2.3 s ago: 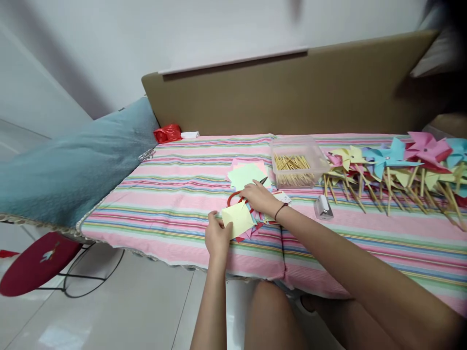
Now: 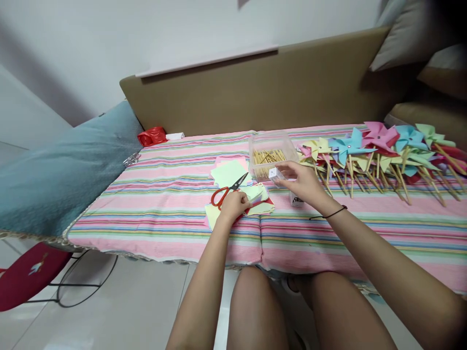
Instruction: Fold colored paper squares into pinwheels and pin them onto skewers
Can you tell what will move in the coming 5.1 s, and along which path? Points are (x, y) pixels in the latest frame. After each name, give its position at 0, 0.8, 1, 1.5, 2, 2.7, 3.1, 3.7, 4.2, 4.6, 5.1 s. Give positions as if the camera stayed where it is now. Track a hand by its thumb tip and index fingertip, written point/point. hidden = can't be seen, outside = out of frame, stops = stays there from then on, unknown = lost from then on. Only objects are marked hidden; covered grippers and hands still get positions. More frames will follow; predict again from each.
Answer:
light green paper square (pinwheel): (252, 194) (245, 186) (229, 179) (241, 211) (346, 313) hidden outside outside outside outside outside
small clear box with white label: (277, 174) (260, 193) (254, 197) (258, 201) (262, 205) stops
left hand: (252, 204)/(247, 209) (237, 193)/(237, 197) (227, 190)/(225, 195) (228, 214)/(227, 211) (325, 342)/(283, 297) unknown
right hand: (276, 180)/(274, 167) (258, 198)/(261, 187) (253, 202)/(254, 190) (270, 202)/(260, 203) (394, 349)/(377, 332) unknown

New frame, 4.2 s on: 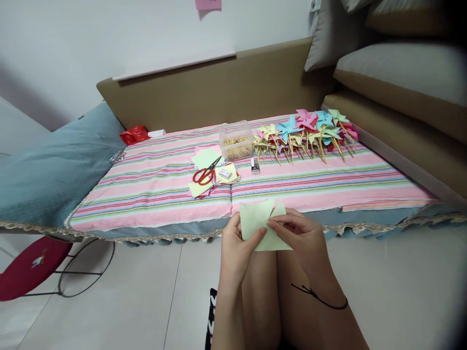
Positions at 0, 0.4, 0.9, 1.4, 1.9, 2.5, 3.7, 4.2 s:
light green paper square (pinwheel): (264, 225) (264, 224) (258, 222) (264, 220) (262, 219) (261, 252) stops
left hand: (266, 227)/(257, 213) (265, 225)/(257, 213) (259, 222)/(239, 215) (276, 239)/(251, 212) (271, 237)/(249, 209) (251, 230)/(241, 221) (261, 240)/(255, 233) (260, 240)/(250, 232)
right hand: (270, 223)/(269, 221) (268, 224)/(269, 222) (268, 222)/(277, 198) (272, 219)/(287, 200) (271, 220)/(286, 200) (266, 244)/(267, 215) stops

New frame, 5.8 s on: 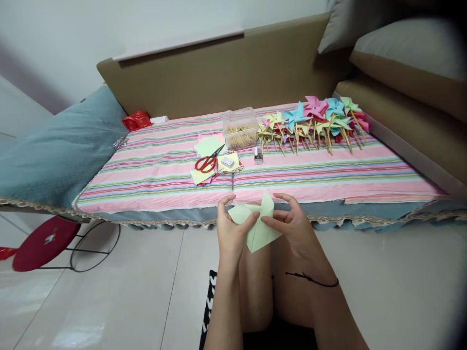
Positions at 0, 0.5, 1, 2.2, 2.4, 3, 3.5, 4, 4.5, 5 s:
light green paper square (pinwheel): (258, 222) (258, 219) (259, 217) (265, 214) (268, 213) (267, 214) (265, 217) stops
left hand: (259, 212)/(235, 197) (258, 209)/(236, 197) (263, 215)/(237, 199) (254, 211)/(237, 201) (260, 215)/(245, 204) (267, 218)/(246, 207) (264, 215)/(243, 206) (262, 213)/(240, 205) (258, 212)/(235, 206) (260, 215)/(238, 205)
right hand: (264, 215)/(274, 195) (266, 213)/(276, 195) (264, 214)/(275, 194) (272, 209)/(284, 195) (272, 207)/(285, 194) (271, 211)/(283, 196) (268, 213)/(281, 197) (267, 213)/(280, 198) (266, 212)/(278, 197) (265, 216)/(278, 194)

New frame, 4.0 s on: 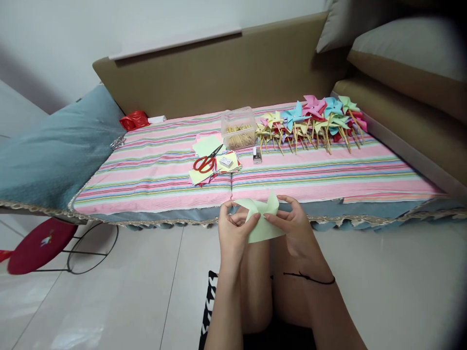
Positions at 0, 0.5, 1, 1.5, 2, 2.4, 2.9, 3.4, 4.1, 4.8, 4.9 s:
light green paper square (pinwheel): (262, 217) (260, 217) (260, 217) (246, 211) (249, 207) (255, 206) (257, 207) (258, 207) (263, 219) (255, 214) (247, 211)
left hand: (261, 213)/(238, 206) (257, 212)/(233, 206) (259, 216)/(236, 205) (241, 208)/(219, 206) (246, 208)/(221, 208) (253, 210)/(226, 212) (255, 212)/(228, 210) (254, 211)/(228, 210) (258, 221)/(238, 208) (251, 213)/(229, 205) (244, 210)/(222, 205)
right hand: (266, 213)/(278, 198) (265, 213)/(277, 197) (264, 216)/(277, 194) (290, 209)/(286, 183) (260, 224)/(258, 223) (259, 213)/(263, 214) (263, 213)/(282, 197) (262, 213)/(282, 196) (265, 220)/(277, 197) (266, 208)/(275, 188) (275, 189)/(278, 180)

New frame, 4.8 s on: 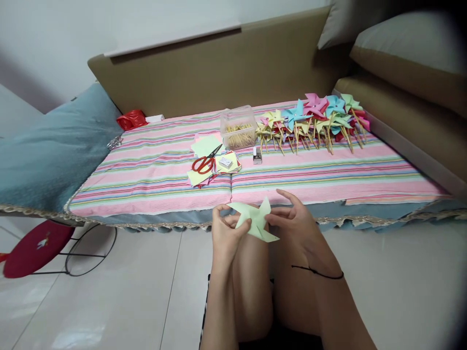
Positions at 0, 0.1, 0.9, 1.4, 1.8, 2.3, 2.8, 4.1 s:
light green paper square (pinwheel): (255, 219) (247, 216) (246, 201) (247, 201) (253, 202) (256, 213) (259, 215) (261, 214)
small metal pin: hidden hidden hidden (266, 144) (294, 170) (264, 223) (269, 228) (266, 222)
left hand: (252, 218)/(229, 209) (244, 214)/(221, 208) (242, 196)/(224, 197) (244, 195)/(224, 197) (249, 200)/(225, 201) (256, 217)/(226, 213) (263, 222)/(227, 213) (263, 222)/(230, 213)
right hand: (267, 213)/(276, 191) (276, 192)/(279, 182) (257, 158)/(257, 160) (266, 144)/(268, 147) (294, 166)/(298, 170) (273, 224)/(270, 223) (273, 230)/(273, 234) (270, 222)/(268, 221)

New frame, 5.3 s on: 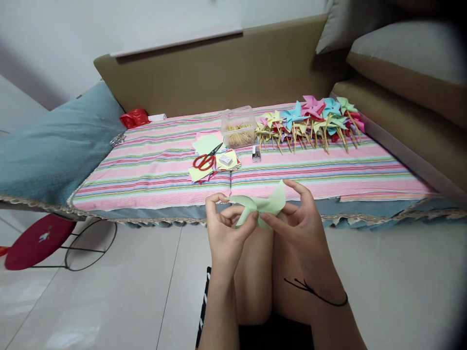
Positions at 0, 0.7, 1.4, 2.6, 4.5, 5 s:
light green paper square (pinwheel): (260, 207) (266, 213) (269, 215) (267, 209) (220, 187) hidden
left hand: (257, 211)/(228, 203) (261, 214)/(233, 202) (263, 216)/(234, 204) (258, 207)/(238, 197) (217, 182)/(205, 186) unknown
right hand: (264, 214)/(283, 183) (266, 217)/(287, 179) (265, 221)/(289, 179) (273, 210)/(292, 179) (227, 126)/(228, 126) (227, 134)/(228, 132)

